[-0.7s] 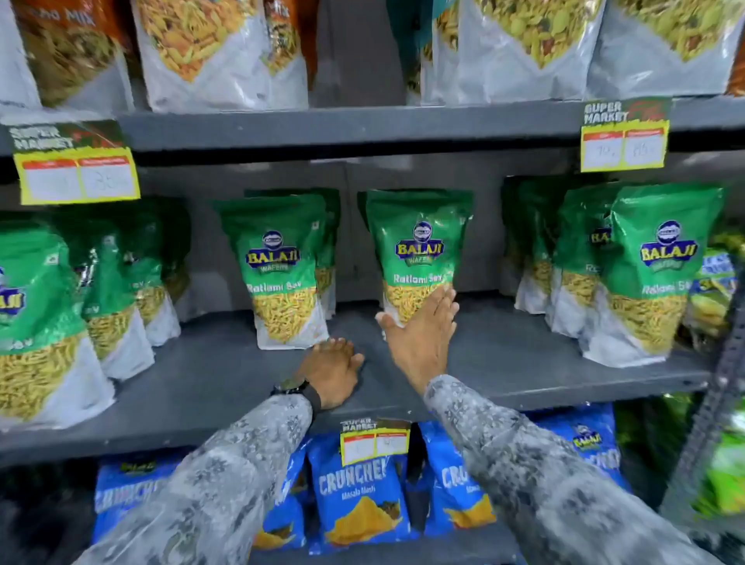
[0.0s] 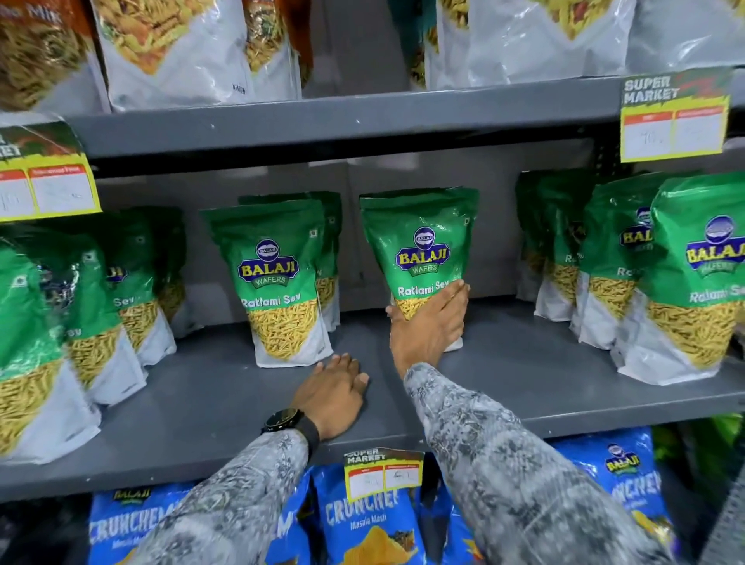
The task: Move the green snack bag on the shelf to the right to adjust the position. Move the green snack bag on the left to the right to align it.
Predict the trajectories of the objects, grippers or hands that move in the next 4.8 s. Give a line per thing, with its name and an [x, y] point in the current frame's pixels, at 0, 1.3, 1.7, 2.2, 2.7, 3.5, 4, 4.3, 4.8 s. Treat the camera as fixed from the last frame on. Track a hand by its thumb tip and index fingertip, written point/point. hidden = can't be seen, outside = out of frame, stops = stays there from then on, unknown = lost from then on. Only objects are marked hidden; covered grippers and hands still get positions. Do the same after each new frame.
green Balaji Ratlami Sev bag: [421, 268] [459, 296] stops
green Balaji Ratlami Sev bag: [275, 283] [275, 283] [275, 283] [275, 283] [277, 281] [268, 331] [248, 340] [248, 340] [254, 328]
left hand: [364, 374]/[356, 358] [365, 376]/[354, 359] [329, 386]/[327, 362] [228, 374]/[224, 364] [230, 377]/[229, 363] [230, 379]/[229, 374] [231, 378]/[229, 372] stops
right hand: [386, 308]/[462, 290] [419, 345]/[513, 311] [355, 331]/[461, 279] [224, 326]/[323, 306] [243, 326]/[316, 306] [236, 400]/[328, 360] [194, 427]/[339, 367] [219, 437]/[355, 372] [226, 400]/[314, 353]

